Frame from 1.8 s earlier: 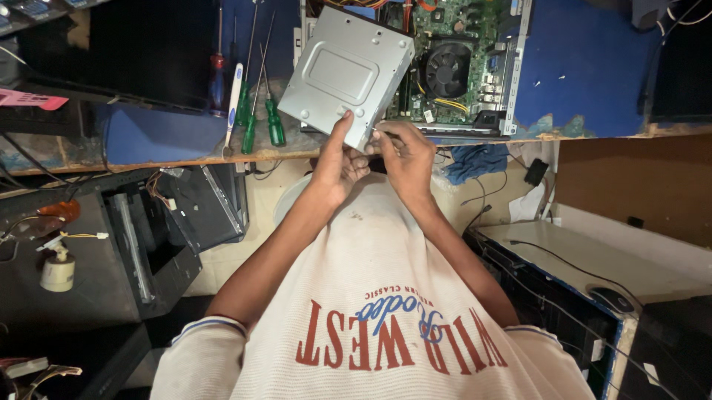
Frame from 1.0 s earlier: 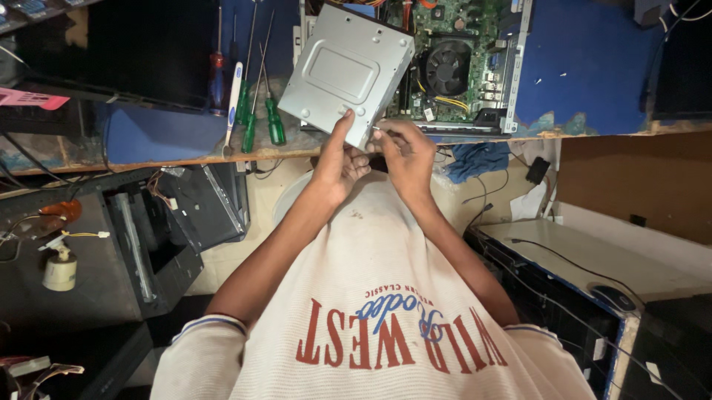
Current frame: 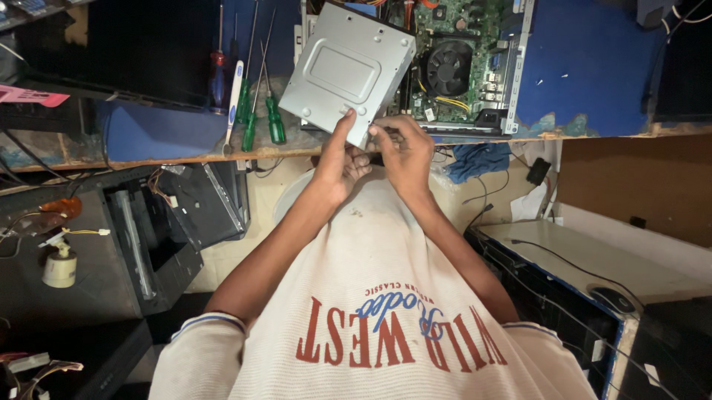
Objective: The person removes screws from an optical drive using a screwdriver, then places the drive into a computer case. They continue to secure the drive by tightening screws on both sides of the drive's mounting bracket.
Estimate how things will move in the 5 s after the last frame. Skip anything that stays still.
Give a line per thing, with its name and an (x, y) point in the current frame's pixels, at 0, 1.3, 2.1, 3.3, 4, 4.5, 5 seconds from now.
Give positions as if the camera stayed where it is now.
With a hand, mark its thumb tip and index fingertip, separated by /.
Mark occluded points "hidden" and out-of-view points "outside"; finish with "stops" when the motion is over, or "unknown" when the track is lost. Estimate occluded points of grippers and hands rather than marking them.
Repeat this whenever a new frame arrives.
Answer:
silver optical drive: (348, 73) (347, 73) (347, 74) (347, 73) (340, 72) (334, 58) (387, 71)
left hand: (349, 113)/(365, 129) (350, 113)/(365, 125) (350, 113)/(367, 129) (349, 113)/(368, 130) (305, 108)/(343, 140) (353, 126)/(311, 86) (328, 60)/(318, 51)
right hand: (375, 129)/(378, 123) (380, 128)/(380, 120) (380, 131)/(378, 124) (379, 131)/(380, 123) (367, 83)/(371, 75) (341, 80)/(346, 67) (494, 62)/(492, 56)

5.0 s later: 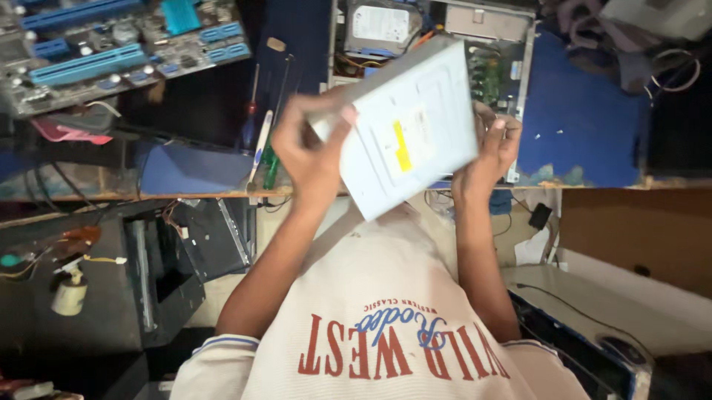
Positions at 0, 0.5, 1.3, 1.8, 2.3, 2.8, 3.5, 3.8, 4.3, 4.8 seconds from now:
silver optical drive: (403, 128) (438, 169) (416, 173) (407, 175) (405, 172) (410, 176) (402, 171) stops
left hand: (355, 120)/(346, 111) (374, 145)/(397, 149) (419, 222)/(412, 183) (422, 217)/(424, 197) (425, 214)/(428, 197) (427, 221)/(433, 203) stops
right hand: (497, 123)/(495, 117) (540, 172)/(532, 162) (457, 220)/(461, 215) (442, 227)/(447, 219) (442, 229)/(449, 222) (447, 236)/(454, 228) (447, 229)/(454, 225) (442, 227)/(454, 223) (441, 233)/(454, 224) (436, 229)/(449, 222)

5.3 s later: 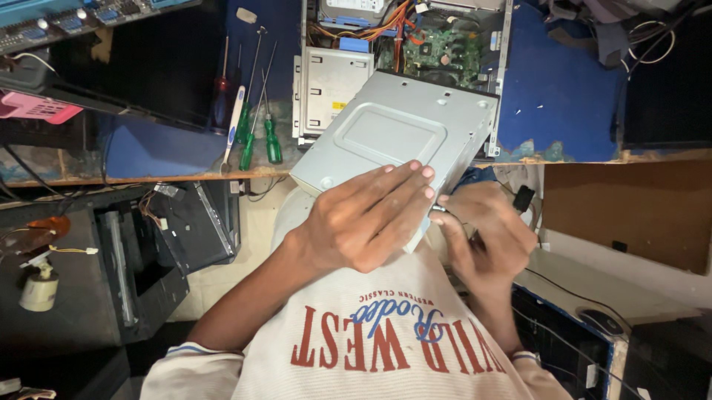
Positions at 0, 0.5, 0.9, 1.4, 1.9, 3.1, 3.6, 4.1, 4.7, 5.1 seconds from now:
silver optical drive: (396, 148) (398, 155) (395, 152) (390, 148) (391, 146) (391, 116) stops
small silver screw: (437, 208) (437, 219) (433, 218) (438, 214) (492, 166) hidden (398, 113) stops
left hand: (416, 209)/(424, 183) (408, 212)/(420, 186) (411, 210)/(422, 188) (418, 216)/(426, 193) (396, 192)/(373, 142) (380, 139)/(373, 109) (383, 138)/(375, 106) (381, 136)/(374, 105) (381, 135)/(374, 98) (381, 135)/(374, 99)
right hand: (433, 211)/(446, 203) (446, 224)/(454, 218) (438, 224)/(446, 216) (437, 221)/(447, 215) (492, 166)/(498, 163) (411, 121)/(407, 112) (408, 116)/(404, 108) stops

